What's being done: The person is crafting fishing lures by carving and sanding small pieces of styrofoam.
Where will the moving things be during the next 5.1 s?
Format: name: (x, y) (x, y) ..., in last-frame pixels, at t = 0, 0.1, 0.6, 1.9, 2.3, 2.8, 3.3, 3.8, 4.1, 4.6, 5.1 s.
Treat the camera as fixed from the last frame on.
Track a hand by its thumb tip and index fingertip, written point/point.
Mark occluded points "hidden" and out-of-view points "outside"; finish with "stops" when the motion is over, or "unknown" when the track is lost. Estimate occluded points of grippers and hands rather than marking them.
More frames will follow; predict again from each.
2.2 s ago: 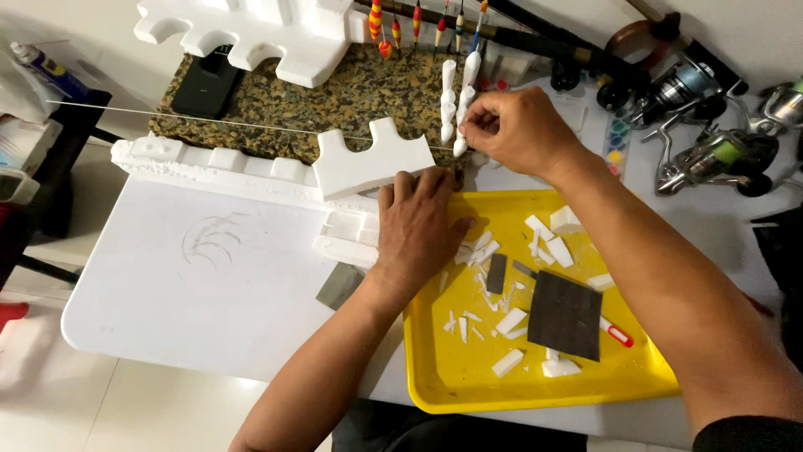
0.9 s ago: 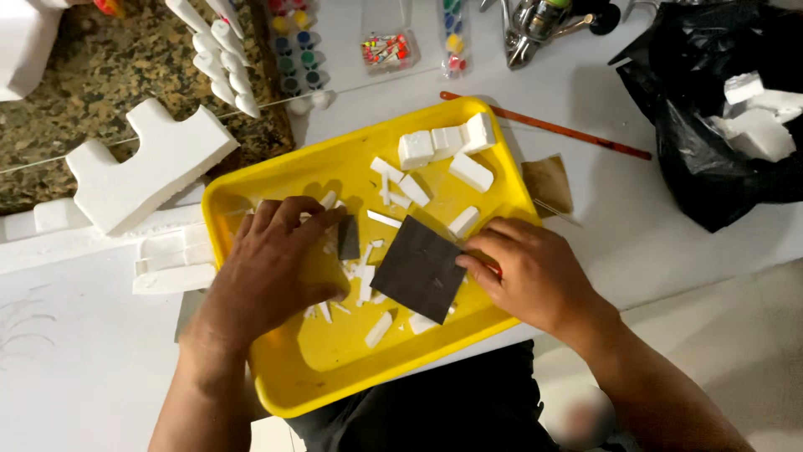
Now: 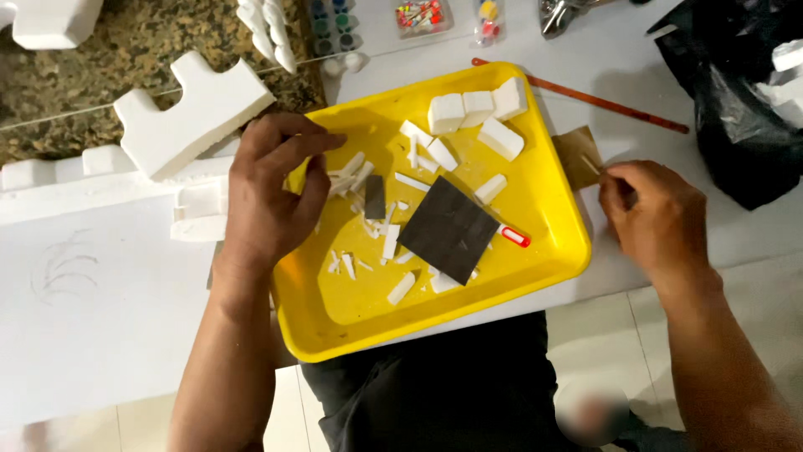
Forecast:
large dark sandpaper square: (448, 230) (448, 230) (454, 229) (418, 237) (393, 218) (371, 211) (376, 238) (380, 242) stops
thin wooden stick: (592, 166) (607, 157) (592, 162) (605, 187) (608, 194) (588, 195) (435, 229) (435, 233) (404, 232) (399, 234) (392, 234)
left hand: (315, 158)/(341, 143) (332, 161)/(353, 148) (418, 243)/(436, 238) (387, 223)/(396, 211) (345, 206)/(366, 194) (336, 196)/(349, 181) (347, 211)/(360, 201) (373, 246)/(374, 227) (373, 249)/(377, 219) stops
right hand: (609, 181)/(607, 172) (619, 174)/(622, 165) (606, 175)/(606, 175) (604, 198)/(611, 198) (605, 199)/(613, 202) (588, 204)/(590, 211) (449, 236)/(450, 227) (443, 231)/(438, 239) (422, 235)/(415, 229) (428, 233)/(406, 231) (421, 233)/(396, 230)

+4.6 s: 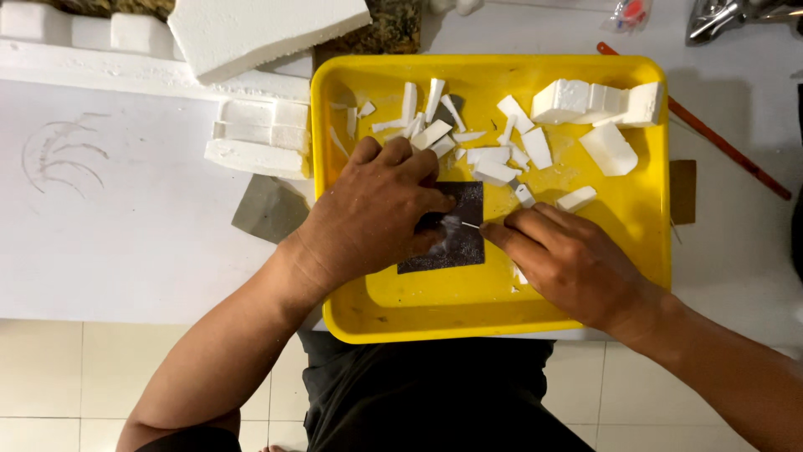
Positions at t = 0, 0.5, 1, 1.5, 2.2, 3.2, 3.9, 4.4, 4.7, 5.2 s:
thin wooden stick: (473, 226) (465, 224) (463, 221) (471, 228) (471, 227) (462, 221) (467, 229) (455, 226) (452, 221) (459, 225)
right hand: (509, 236)/(485, 227) (500, 233)/(473, 222) (498, 232)/(471, 217) (506, 239)/(481, 226) (513, 236)/(481, 222) (508, 225)/(469, 222) (523, 239)/(476, 234) (496, 237)/(459, 225) (500, 232)/(455, 220) (502, 242)/(466, 226)

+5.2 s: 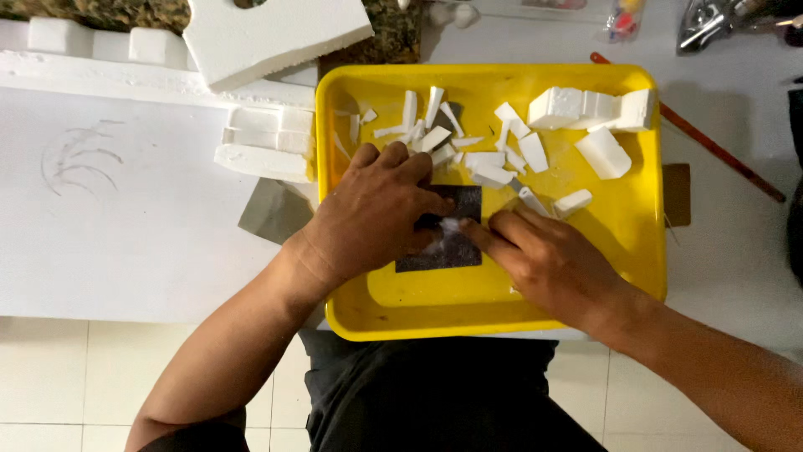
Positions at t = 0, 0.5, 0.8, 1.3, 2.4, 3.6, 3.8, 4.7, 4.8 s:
right hand: (499, 240)/(463, 224) (502, 233)/(474, 218) (502, 242)/(477, 229) (488, 235)/(463, 231) (507, 250)/(475, 224) (499, 240)/(476, 230) (497, 243)/(471, 235) (493, 242)/(467, 236) (499, 243)/(476, 238)

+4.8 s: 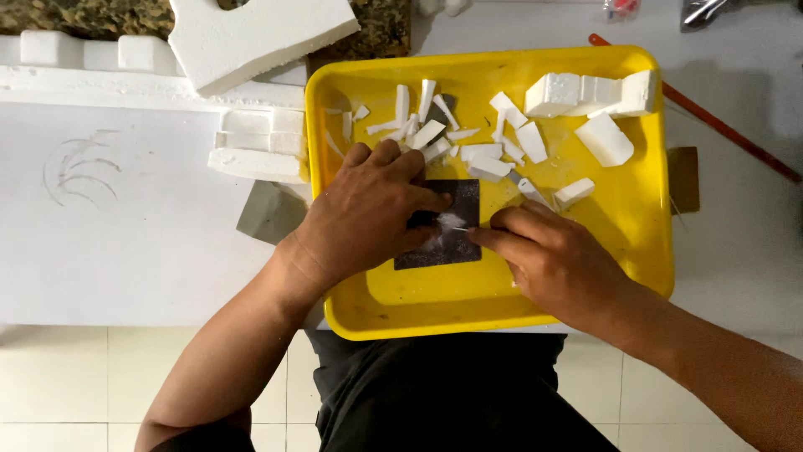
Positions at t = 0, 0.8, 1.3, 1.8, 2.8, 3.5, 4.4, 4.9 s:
right hand: (498, 241)/(474, 237) (496, 248)/(467, 241) (504, 248)/(472, 231) (489, 245)/(466, 222) (499, 238)/(472, 239) (490, 236)/(466, 239) (502, 248)/(472, 237) (496, 238)/(467, 232)

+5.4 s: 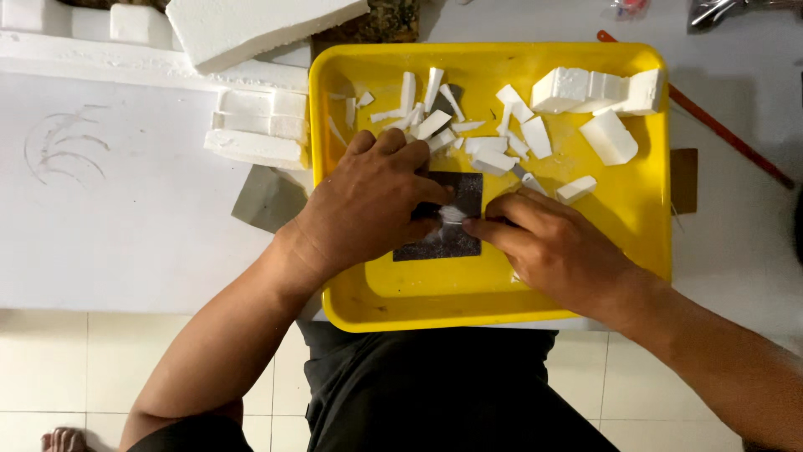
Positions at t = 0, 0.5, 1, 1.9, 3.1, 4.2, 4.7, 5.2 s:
large dark sandpaper square: (438, 216) (438, 216) (438, 216) (446, 215) (456, 221) stops
thin wooden stick: (455, 222) (465, 226) (453, 227) (516, 240) (693, 151) (598, 195) (605, 219) (595, 213)
styrofoam block with rounded corner: (609, 137) (609, 137) (609, 137) (609, 137) (609, 137) (488, 193) (466, 203) (473, 204)
left hand: (438, 229)/(441, 206) (436, 226)/(439, 206) (437, 225)/(441, 206) (463, 228)/(476, 209) (465, 190)/(457, 192) (488, 212)/(517, 173) (453, 214)/(483, 187) (474, 226)/(485, 179)
right hand: (494, 234)/(473, 231) (501, 233)/(478, 234) (487, 237)/(467, 239) (542, 265)/(530, 241) (669, 160)/(689, 152) (595, 215)/(602, 193) (589, 220)/(603, 199) (601, 225)/(608, 213)

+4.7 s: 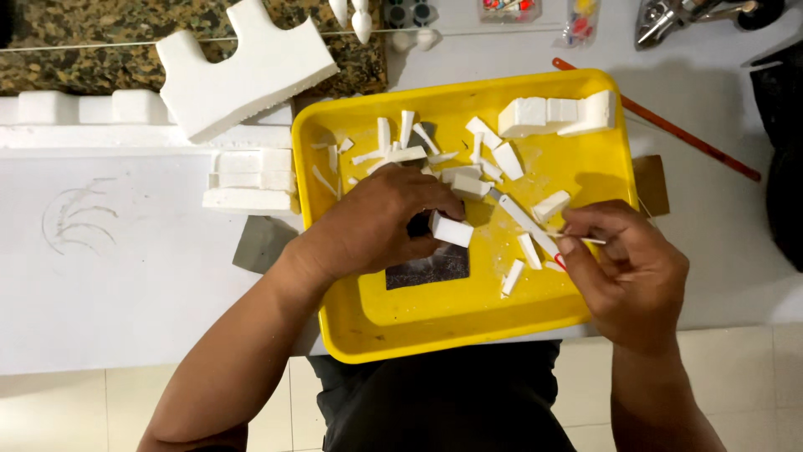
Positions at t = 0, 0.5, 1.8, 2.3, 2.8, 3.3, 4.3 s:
large dark sandpaper square: (427, 257) (427, 257) (430, 241) (434, 223) (383, 192) stops
thin wooden stick: (577, 237) (562, 236) hidden (509, 220) (557, 207) (522, 237) (514, 230)
styrofoam block with rounded corner: (452, 230) (454, 236) (573, 162) stops
squarish styrofoam block: (522, 118) (522, 118) (524, 127) (484, 229) (486, 231) stops
left hand: (438, 246)/(462, 219) (450, 261)/(455, 219) (416, 248)/(435, 221) (443, 258)/(462, 207) (474, 270)/(488, 207) (478, 249)/(489, 213) (477, 249)/(489, 215)
right hand: (563, 239)/(573, 219) (569, 246)/(573, 236) (537, 152)/(551, 104) (498, 248)/(499, 214) (551, 218)/(544, 202) (528, 237)/(541, 229) (528, 225)/(540, 222)

